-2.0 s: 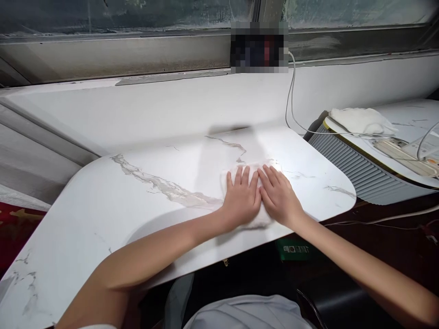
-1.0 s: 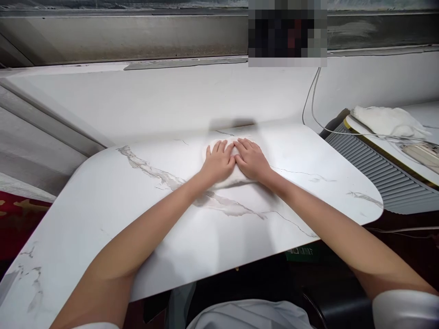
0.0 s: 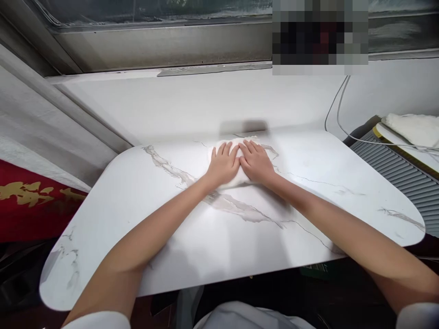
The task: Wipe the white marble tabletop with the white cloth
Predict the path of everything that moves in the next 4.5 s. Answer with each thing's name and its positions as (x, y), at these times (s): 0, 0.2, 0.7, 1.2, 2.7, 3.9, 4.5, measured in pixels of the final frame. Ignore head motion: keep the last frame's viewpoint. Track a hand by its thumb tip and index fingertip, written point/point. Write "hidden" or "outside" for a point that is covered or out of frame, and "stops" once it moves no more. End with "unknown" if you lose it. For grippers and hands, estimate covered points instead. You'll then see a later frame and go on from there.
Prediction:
folded white cloth: (237, 164) (237, 192) (230, 238) (206, 183) (174, 240) (150, 160) (147, 165)
left hand: (237, 158)/(238, 147) (240, 185)/(240, 170) (233, 234)/(233, 206) (204, 175)/(205, 162) (169, 233)/(173, 207) (145, 151)/(151, 143) (142, 156)/(147, 148)
right hand: (242, 157)/(240, 145) (245, 184)/(241, 167) (240, 229)/(229, 203) (210, 173)/(206, 160) (173, 235)/(170, 207) (148, 154)/(150, 144) (146, 160)/(148, 148)

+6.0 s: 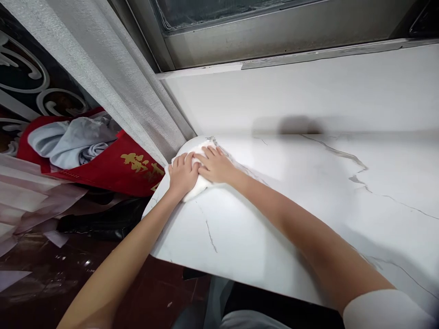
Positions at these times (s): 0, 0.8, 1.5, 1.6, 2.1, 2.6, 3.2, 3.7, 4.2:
folded white cloth: (198, 172) (214, 147) (218, 231) (220, 247) (232, 213) (253, 152) (258, 164) (277, 244) (290, 236)
left hand: (194, 163)/(193, 154) (212, 139)/(213, 133) (216, 214)/(220, 193) (216, 229)/(221, 204) (227, 203)/(227, 185) (251, 140)/(252, 134) (257, 156)/(257, 144) (277, 234)/(275, 204) (294, 225)/(287, 198)
right hand: (199, 167)/(194, 155) (217, 144)/(216, 136) (222, 228)/(221, 212) (223, 244)/(220, 230) (228, 197)/(219, 185) (257, 138)/(248, 134) (264, 154)/(257, 143) (279, 233)/(268, 201) (298, 222)/(285, 194)

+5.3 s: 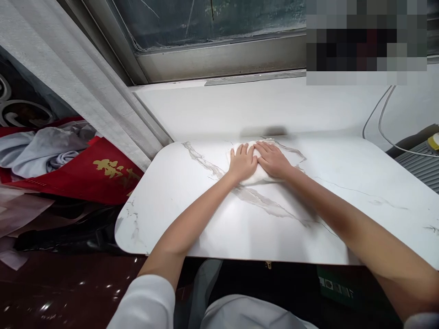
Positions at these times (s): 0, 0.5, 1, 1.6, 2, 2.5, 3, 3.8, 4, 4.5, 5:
folded white cloth: (257, 164) (297, 229) (293, 200) (289, 154) (290, 153) (292, 149) (317, 183) (368, 214) (353, 183) (336, 154) (338, 153)
left hand: (254, 156)/(254, 147) (301, 223)/(293, 196) (297, 192)/(293, 174) (290, 143)/(289, 136) (293, 143)/(291, 136) (293, 139)/(291, 133) (326, 172)/(318, 159) (377, 204)/(378, 191) (358, 171)/(358, 163) (341, 143)/(340, 139) (343, 142)/(341, 137)
right hand: (258, 156)/(254, 146) (300, 222)/(294, 192) (298, 190)/(290, 172) (293, 141)/(284, 135) (295, 141)/(288, 134) (296, 137)/(289, 132) (327, 170)/(317, 158) (377, 200)/(362, 184) (358, 170)/(346, 159) (341, 143)/(330, 137) (344, 142)/(333, 136)

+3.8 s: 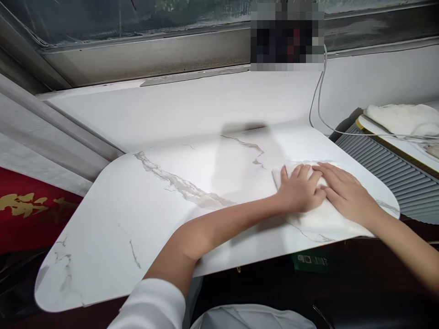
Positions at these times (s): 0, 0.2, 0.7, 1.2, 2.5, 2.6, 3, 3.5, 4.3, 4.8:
folded white cloth: (317, 197) (304, 170) (290, 144) (292, 143) (359, 189) (348, 176) (313, 146) (303, 139) (323, 188) (326, 214)
left hand: (321, 187)/(321, 174) (305, 159)/(306, 150) (290, 134)/(291, 130) (292, 133)/(292, 127) (366, 176)/(362, 164) (353, 165)/(351, 155) (314, 137)/(315, 131) (303, 128)/(303, 124) (329, 180)/(325, 165) (329, 205)/(327, 186)
right hand: (321, 183)/(310, 170) (306, 157)/(297, 148) (292, 134)/(284, 129) (294, 132)/(286, 127) (363, 172)/(348, 162) (352, 161)/(339, 153) (315, 134)/(308, 129) (304, 126)/(299, 121) (332, 178)/(323, 164) (332, 199)/(319, 182)

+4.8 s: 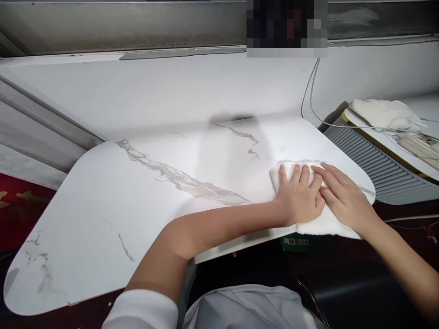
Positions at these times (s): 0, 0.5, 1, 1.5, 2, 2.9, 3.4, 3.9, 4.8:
folded white cloth: (314, 199) (281, 152) (268, 134) (267, 140) (267, 206) (238, 142) (233, 138) (240, 178) (222, 185)
left hand: (318, 191)/(316, 174) (281, 143)/(283, 135) (269, 121)/(269, 117) (269, 132)/(268, 124) (272, 195)/(271, 174) (236, 133)/(237, 125) (231, 128)/(231, 120) (239, 168)/(238, 152) (219, 175)/(218, 160)
right hand: (320, 185)/(309, 170) (285, 140)/(278, 132) (271, 120)/(266, 115) (272, 131)/(266, 124) (274, 190)/(271, 171) (239, 132)/(234, 126) (234, 126)/(230, 120) (242, 164)/(238, 150) (223, 169)/(218, 154)

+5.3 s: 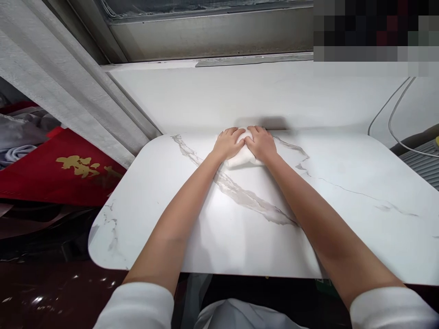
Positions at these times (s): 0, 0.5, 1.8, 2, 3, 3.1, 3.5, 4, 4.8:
folded white cloth: (244, 150) (243, 157) (207, 168) (206, 151) (194, 192) (185, 212) (143, 241) (155, 177) (173, 152)
left hand: (243, 139)/(245, 132) (243, 149)/(243, 139) (202, 159)/(205, 149) (203, 142)/(207, 135) (188, 184)/(190, 170) (180, 204)/(181, 185) (140, 230)/(145, 205) (155, 167)/(157, 157) (169, 143)/(172, 136)
right hand: (248, 137)/(246, 131) (247, 147)/(246, 137) (209, 160)/(206, 148) (209, 143)/(207, 134) (193, 187)/(192, 170) (182, 209)/(182, 187) (140, 239)/(142, 211) (156, 171)/(154, 159) (173, 145)/(171, 137)

